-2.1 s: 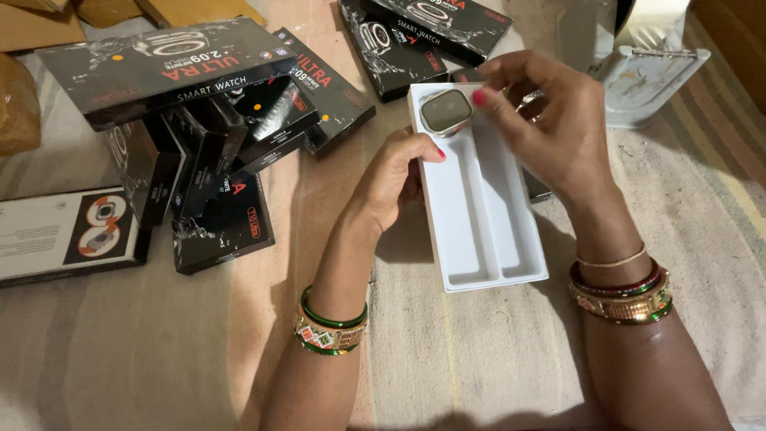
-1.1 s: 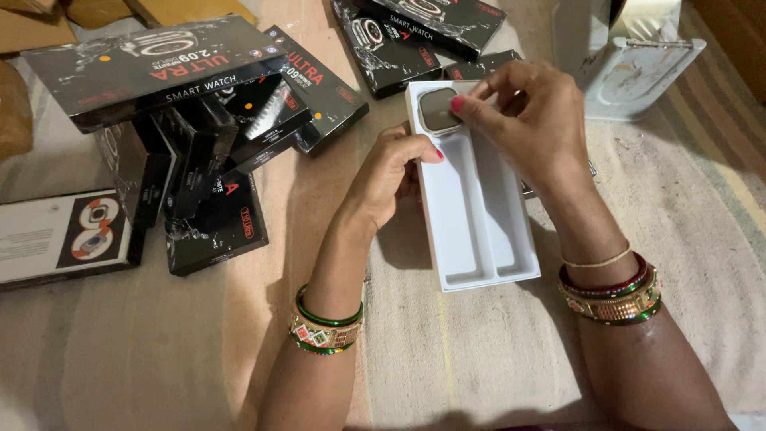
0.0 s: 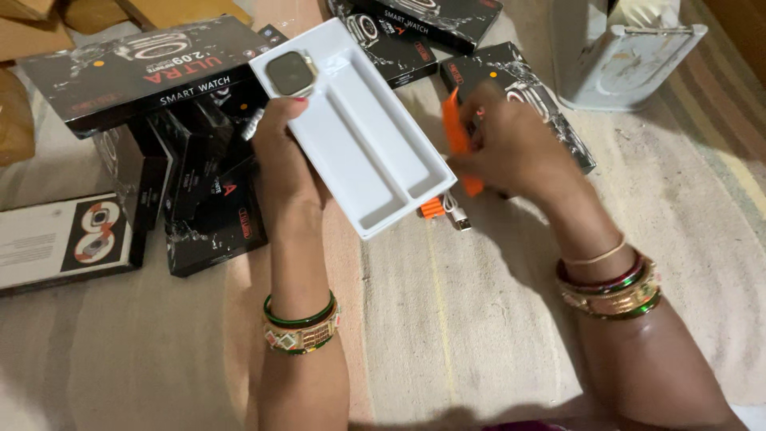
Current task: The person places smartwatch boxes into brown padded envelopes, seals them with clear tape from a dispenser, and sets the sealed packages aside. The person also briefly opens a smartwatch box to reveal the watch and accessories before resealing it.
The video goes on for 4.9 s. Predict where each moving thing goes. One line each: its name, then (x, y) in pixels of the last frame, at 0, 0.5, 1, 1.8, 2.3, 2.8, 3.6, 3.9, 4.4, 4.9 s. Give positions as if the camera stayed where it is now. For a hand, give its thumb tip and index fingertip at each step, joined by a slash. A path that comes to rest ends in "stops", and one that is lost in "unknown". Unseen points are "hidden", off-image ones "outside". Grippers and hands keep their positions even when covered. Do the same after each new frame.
white box tray: (353, 127) (371, 133) (362, 129) (383, 136) (387, 133) (380, 135) (380, 136) (388, 143) (393, 135) (380, 165)
smartwatch body: (290, 74) (326, 80) (300, 76) (326, 82) (333, 82) (321, 83) (323, 85) (335, 87) (334, 86) hidden
orange ribbed watch strap: (461, 141) (381, 156) (361, 160) (383, 165) (370, 148) (354, 131) (354, 130) (361, 132) (365, 126) hidden
orange watch strap with buckle: (432, 208) (432, 208) (432, 208) (422, 122) (403, 172) (388, 179) (387, 178) (392, 182) (403, 170) hidden
white charging cable: (456, 212) (456, 212) (456, 212) (456, 212) (456, 212) (456, 212) (459, 79) (412, 144) (419, 136) hidden
black smartwatch box (lid): (521, 98) (521, 98) (521, 98) (521, 98) (521, 98) (521, 98) (521, 98) (521, 98) (504, 80) (397, 134)
left hand: (295, 104)/(313, 79) (325, 105)/(345, 90) (302, 94)/(320, 82) (326, 100)/(345, 89) (332, 99)/(349, 91) (317, 98)/(340, 90) (320, 100)/(340, 94) (328, 101)/(348, 98) (332, 99)/(350, 93) (334, 94)/(372, 104)
right hand: (454, 153)/(464, 111) (403, 164)/(402, 139) (453, 120)/(457, 109) (442, 123)/(442, 92) (434, 105)/(432, 98) (445, 111)/(438, 91) (468, 107)/(481, 85) (464, 96)/(473, 86) (482, 129)/(519, 74) (398, 210)/(417, 97)

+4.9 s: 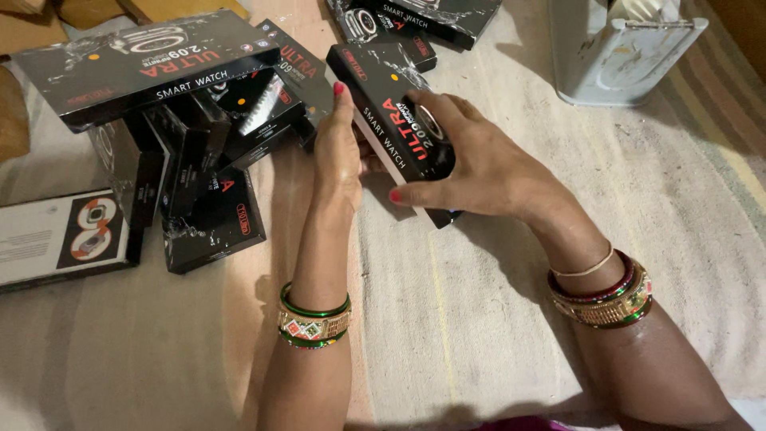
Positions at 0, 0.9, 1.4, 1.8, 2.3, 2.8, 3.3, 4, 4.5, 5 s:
black smartwatch box (lid): (401, 126) (439, 129) (458, 106) (458, 91) outside outside outside outside outside outside
brown padded envelope: hidden outside outside outside outside (442, 117) (450, 178) (399, 173) (355, 192) (368, 189)
left hand: (337, 85)/(375, 96) (393, 104)/(392, 96) outside outside outside (334, 127)/(353, 82) (407, 169)/(324, 129) (445, 144)/(432, 88) (456, 143)/(426, 134) (484, 158)/(414, 114)
right hand: (401, 203)/(421, 89) (447, 103)/(443, 107) (463, 99)/(461, 97) (464, 91)/(456, 89) outside outside outside outside (541, 36)/outside (514, 54)/(555, 16)

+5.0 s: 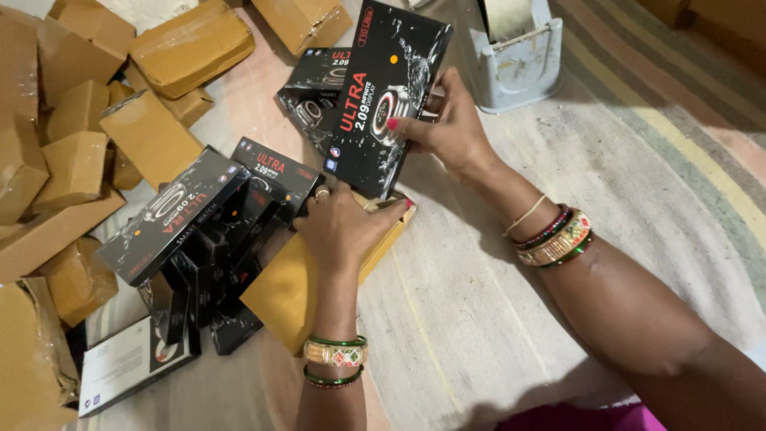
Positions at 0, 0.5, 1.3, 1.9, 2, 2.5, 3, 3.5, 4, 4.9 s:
black smartwatch box (lid): (388, 99) (403, 127) (395, 152) (358, 133) hidden hidden hidden hidden hidden hidden
brown padded envelope: (317, 266) (317, 277) (315, 278) (354, 245) (360, 240) (362, 242) (353, 250) (350, 258) (349, 259) (343, 271)
left hand: (405, 207)/(345, 190) (411, 211)/(334, 189) (399, 243)/(332, 183) (428, 189)/(346, 126) (432, 186)/(357, 127) (437, 193)/(380, 158) (432, 207)/(364, 151) (432, 215)/(365, 145) (431, 212)/(384, 177) (435, 213)/(390, 183)
right hand: (394, 124)/(418, 81) (406, 157)/(430, 103) (395, 173)/(397, 143) (396, 145)/(386, 156) (401, 141)/(388, 155) (423, 177)/(403, 140) (407, 172)/(390, 157) (398, 189)/(387, 188) (424, 157)/(422, 159) outside

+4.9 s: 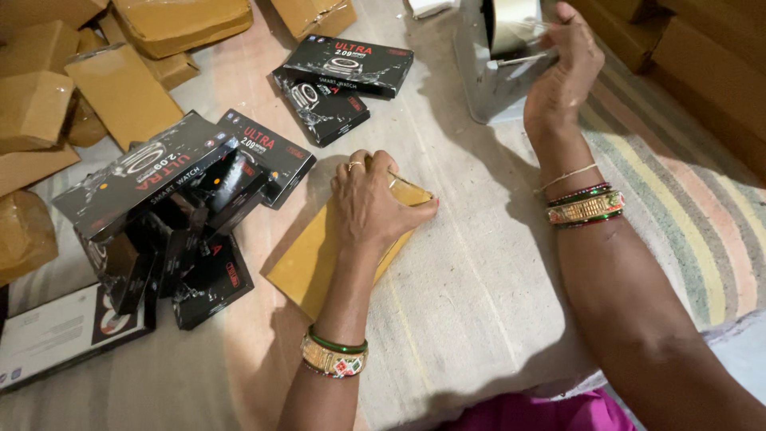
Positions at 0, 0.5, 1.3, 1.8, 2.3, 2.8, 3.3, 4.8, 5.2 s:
brown padded envelope: (341, 245) (358, 242) (347, 266) (343, 271) (340, 273) (347, 274) (332, 187) (373, 207) (355, 200)
strip of clear tape: (536, 29) (517, 70) (395, 162) (366, 188) (344, 183) (359, 188) hidden hidden hidden
left hand: (431, 203)/(392, 169) (419, 214)/(392, 167) (372, 221)/(365, 185) (371, 228)/(365, 188) (369, 224)/(349, 167) (373, 230)/(358, 177) (350, 180)/(329, 116) (329, 212)/(304, 190) (299, 216)/(261, 195)
right hand: (557, 27)/(545, 22) (525, 75)/(523, 87) (409, 159)/(405, 158) (376, 190)/(384, 164) (359, 201)/(352, 178) (375, 198)/(369, 186) (444, 109)/(415, 109) (339, 233)/(332, 188) (405, 154)/(419, 116)

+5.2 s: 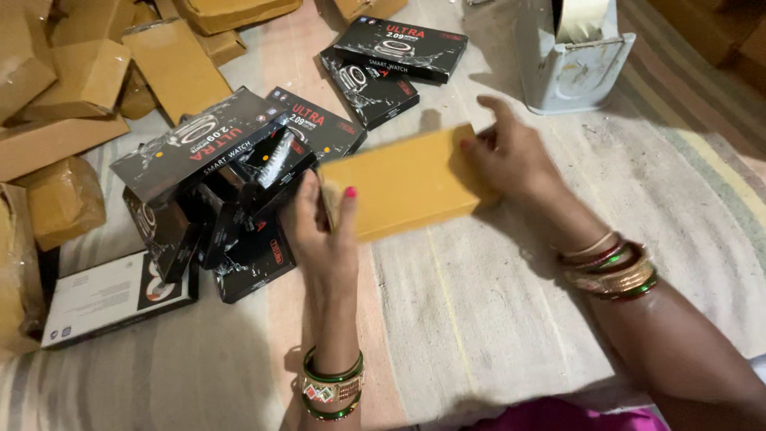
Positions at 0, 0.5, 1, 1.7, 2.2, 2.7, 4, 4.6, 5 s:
brown padded envelope: (407, 182) (426, 166) (424, 168) (512, 73) hidden hidden hidden hidden hidden
black smartwatch box: (316, 126) (316, 126) (316, 126) (316, 126) (316, 126) (316, 126) (399, 150) (433, 139) (439, 134)
brown padded envelope: (176, 72) (176, 72) (176, 72) (176, 72) (176, 72) (176, 72) (176, 72) (188, 75) outside
left hand: (353, 194)/(312, 171) (406, 194)/(371, 152) (443, 206)/(392, 158) (343, 191)/(315, 156) (372, 186)/(358, 161) (363, 184)/(348, 166) (371, 184)/(366, 173) (216, 97)/(207, 105) outside/(160, 12)
right hand: (463, 137)/(477, 99) (455, 140)/(459, 110) (429, 168)/(430, 127) (650, 51)/(653, 15) unknown

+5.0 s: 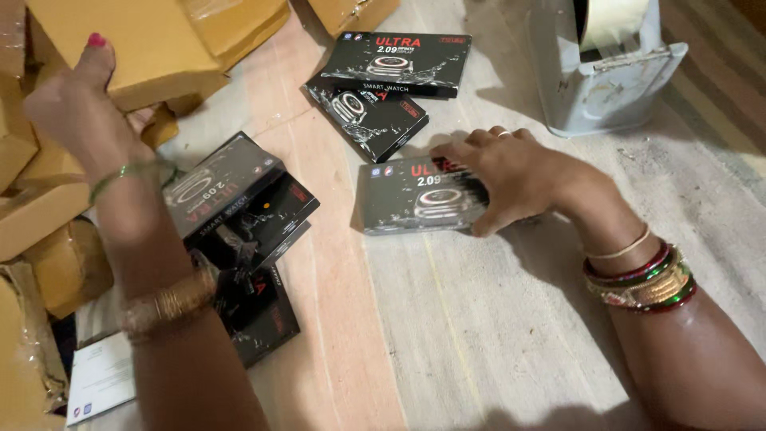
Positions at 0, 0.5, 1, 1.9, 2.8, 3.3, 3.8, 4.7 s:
black smartwatch box: (445, 194) (520, 159) (519, 165) (499, 128) (458, 145) (488, 154) (476, 134) (425, 200)
brown padded envelope: (126, 42) (385, 262) (378, 270) (366, 280) (359, 276) (357, 272) (360, 263) (363, 261)
left hand: (99, 44)/(105, 68) (334, 239)/(314, 226) (460, 240)/(434, 208) (492, 249)/(420, 184) (475, 243)/(400, 174) (468, 277)/(392, 165) (456, 232)/(384, 129) (453, 231)/(397, 144)
right hand: (480, 237)/(429, 152) (527, 190)/(527, 92) (501, 153)/(531, 129) (518, 111)/(512, 69) (466, 151)/(503, 94) (471, 188)/(503, 116) (468, 172)/(521, 92) (447, 190)/(431, 187)

